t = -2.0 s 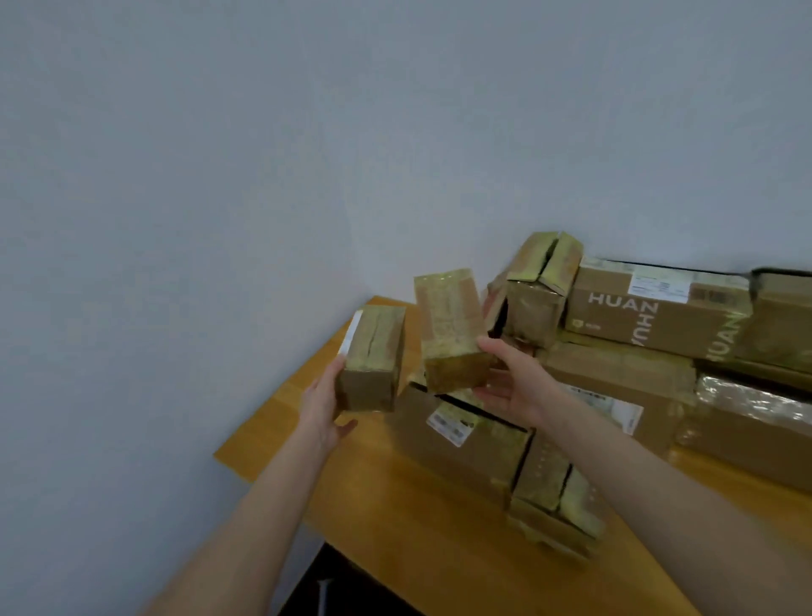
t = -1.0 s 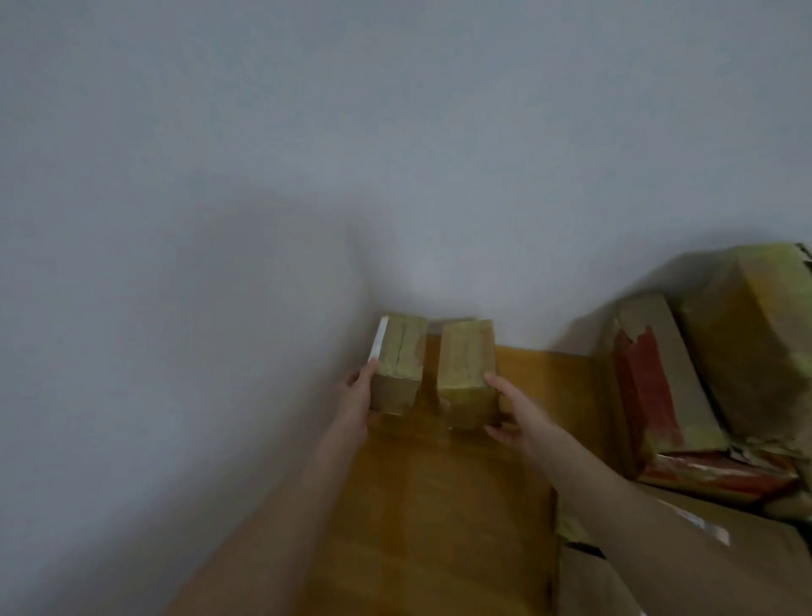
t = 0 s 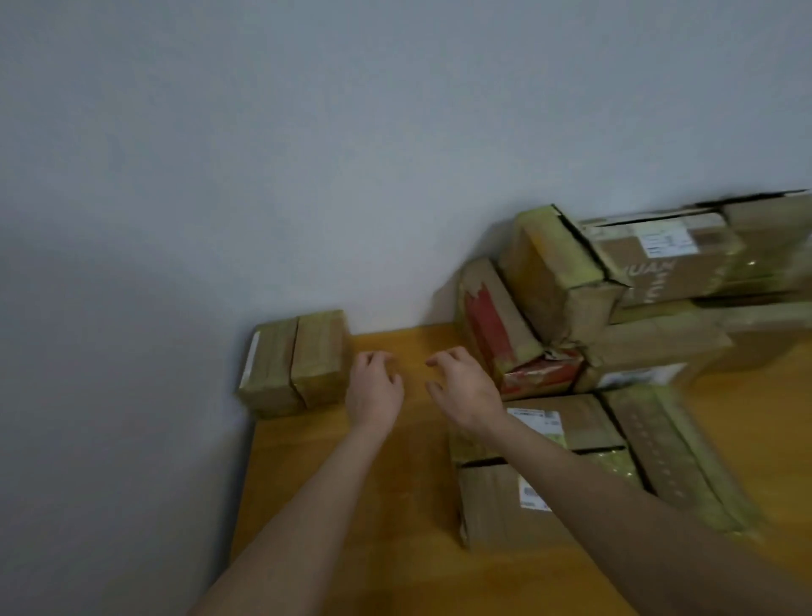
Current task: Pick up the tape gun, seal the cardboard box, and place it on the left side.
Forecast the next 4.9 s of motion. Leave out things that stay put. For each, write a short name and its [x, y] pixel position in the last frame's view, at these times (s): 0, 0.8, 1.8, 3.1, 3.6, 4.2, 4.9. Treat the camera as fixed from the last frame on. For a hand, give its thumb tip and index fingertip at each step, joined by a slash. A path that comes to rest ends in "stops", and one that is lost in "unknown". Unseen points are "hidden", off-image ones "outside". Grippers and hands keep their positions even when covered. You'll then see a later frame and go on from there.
cardboard box with white dotted lines: [680, 457] [739, 484] outside outside outside outside outside
left hand: [392, 369]/[392, 355] [714, 427]/[677, 392] [768, 462]/[714, 451] outside outside outside outside
right hand: [429, 379]/[427, 358] [797, 444]/[794, 406] outside outside outside outside outside

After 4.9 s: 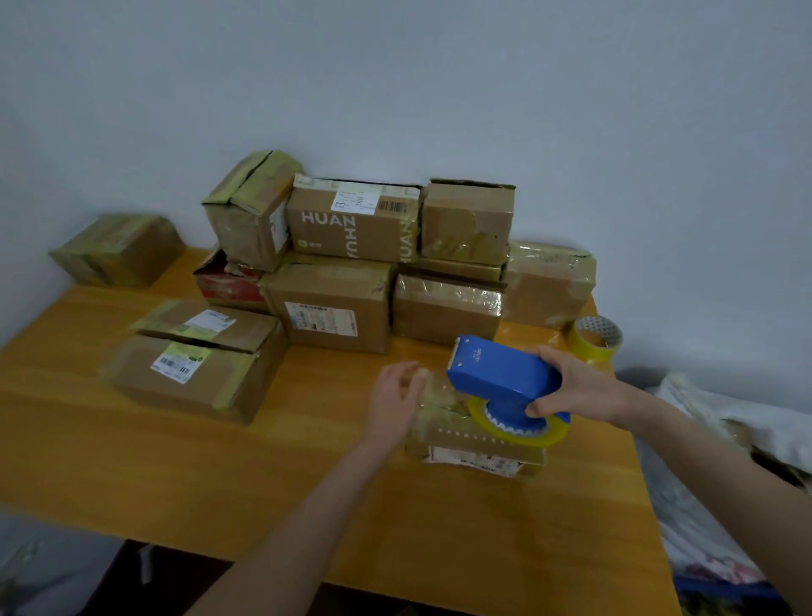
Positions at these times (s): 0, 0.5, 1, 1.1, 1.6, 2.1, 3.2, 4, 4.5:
cardboard box with white dotted lines: [472, 436] [472, 436] [472, 436] [472, 436] [472, 436] [472, 436] [479, 423] [462, 419] [461, 418]
blue tape gun with yellow roll: [507, 390] [517, 388] [499, 388] [497, 388] [508, 398] [503, 397] [564, 409] [599, 414] [586, 430]
left hand: [427, 369]/[418, 360] [444, 364]/[456, 375] [427, 369]/[433, 376] [425, 369]/[431, 378] [397, 383]/[399, 397] [396, 394]/[383, 383] [472, 454]/[464, 388] [450, 444]/[456, 392] [482, 450]/[493, 401]
right hand: [523, 417]/[515, 376] [534, 415]/[524, 374] [511, 406]/[498, 364] [505, 405]/[490, 359] [518, 418]/[497, 369] [505, 412]/[493, 363] [561, 422]/[540, 372] [596, 425]/[578, 377] [589, 453]/[570, 394]

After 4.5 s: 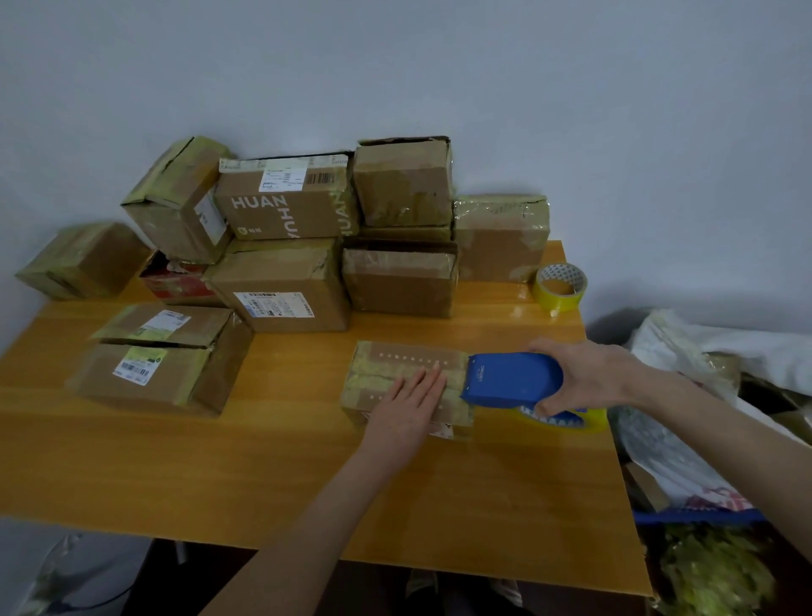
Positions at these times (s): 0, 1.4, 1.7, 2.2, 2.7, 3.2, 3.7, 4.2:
cardboard box with white dotted lines: [409, 386] [398, 381] [396, 379] [407, 365] [406, 362] [409, 363] [418, 364] [404, 365]
blue tape gun with yellow roll: [525, 386] [538, 388] [534, 351] [516, 359] [504, 353] [502, 352] [498, 347] [495, 348]
left hand: [436, 415]/[440, 366] [433, 420]/[441, 370] [470, 403]/[424, 361] [437, 426]/[418, 360] [427, 424]/[404, 348] [416, 415]/[417, 348] [415, 419]/[431, 357] [409, 295]/[445, 327]
right hand: [529, 408]/[515, 351] [522, 402]/[520, 380] [520, 354]/[524, 322] [510, 361]/[513, 327] [503, 358]/[507, 318] [500, 359]/[503, 316] [499, 362]/[504, 317] [522, 382]/[498, 318]

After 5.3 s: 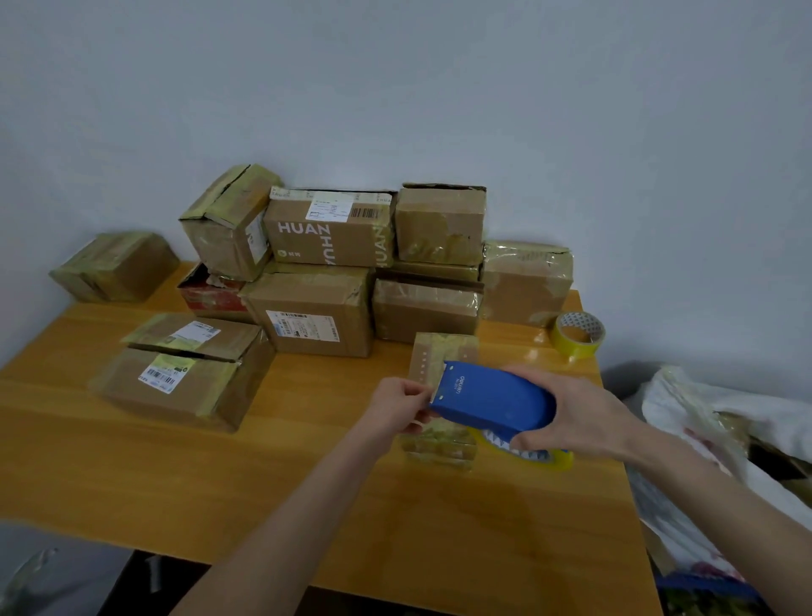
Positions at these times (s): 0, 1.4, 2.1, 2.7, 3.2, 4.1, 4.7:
cardboard box with white dotted lines: [440, 394] [440, 394] [449, 395] [458, 394] stops
blue tape gun with yellow roll: [500, 409] [533, 458] [545, 456] [546, 462] [549, 463] [564, 448] [539, 441]
left hand: [434, 391]/[441, 394] [392, 424]/[368, 413] [442, 471]/[447, 418] [468, 466]/[467, 412] [475, 485]/[465, 428] [464, 483]/[459, 436] [435, 436]/[428, 402]
right hand: [504, 441]/[489, 369] [544, 485]/[531, 416] [556, 490]/[535, 416] [553, 481]/[531, 419] [555, 481]/[533, 420] [543, 443]/[537, 413] [557, 421]/[553, 429]

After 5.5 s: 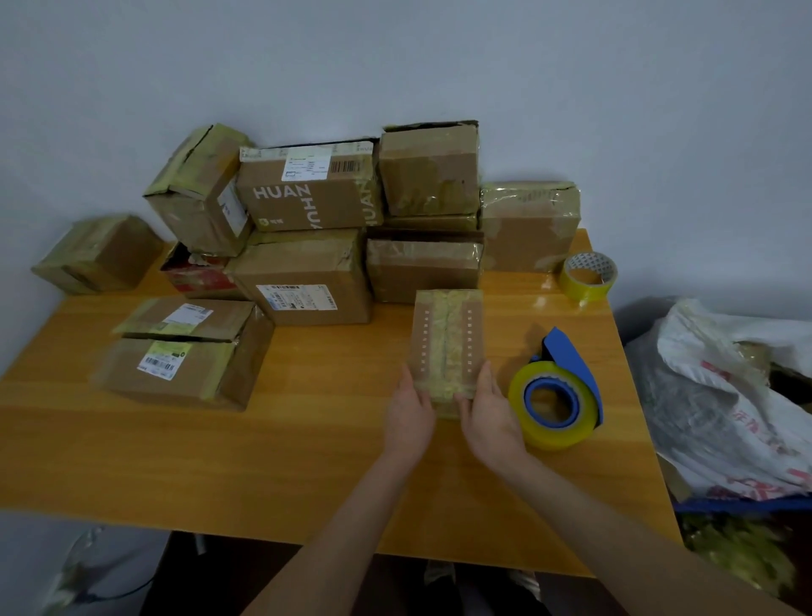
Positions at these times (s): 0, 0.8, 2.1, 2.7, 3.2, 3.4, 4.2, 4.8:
cardboard box with white dotted lines: [447, 352] [450, 354] [448, 350] [433, 364] [425, 388] [418, 386] [451, 353] [456, 356]
left hand: [423, 384]/[405, 361] [423, 391]/[417, 373] [443, 404]/[407, 345] [453, 380]/[418, 333] [375, 378]/[390, 341] [416, 391]/[373, 355] [447, 412]/[451, 352] [450, 411]/[453, 358]
right hand: [459, 389]/[490, 355] [473, 387]/[475, 392] [457, 403]/[472, 369] [457, 423]/[444, 411] [533, 379]/[539, 352] [470, 393]/[475, 357] [563, 412]/[582, 409] [545, 390]/[556, 377]

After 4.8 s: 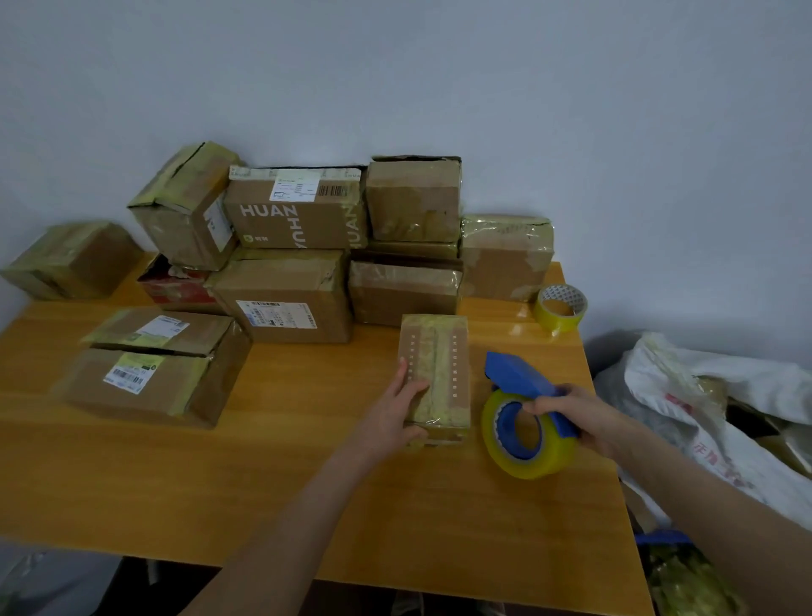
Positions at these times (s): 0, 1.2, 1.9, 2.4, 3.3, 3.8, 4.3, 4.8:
blue tape gun with yellow roll: [528, 417] [504, 390] [500, 395] [538, 417] [522, 429] [523, 429] [557, 432] [535, 431]
left hand: [426, 433]/[430, 380] [450, 360]/[459, 370] [431, 375]/[434, 379] [372, 396]/[374, 405] [388, 403]/[381, 412] [445, 439]/[456, 388] [439, 443]/[455, 389] [441, 444]/[456, 388]
right hand: [518, 414]/[530, 401] [534, 429]/[501, 368] [519, 431]/[502, 367] [551, 446]/[526, 391] [535, 456]/[519, 392] [524, 453]/[512, 383] [569, 457]/[538, 387] [534, 445]/[503, 395]

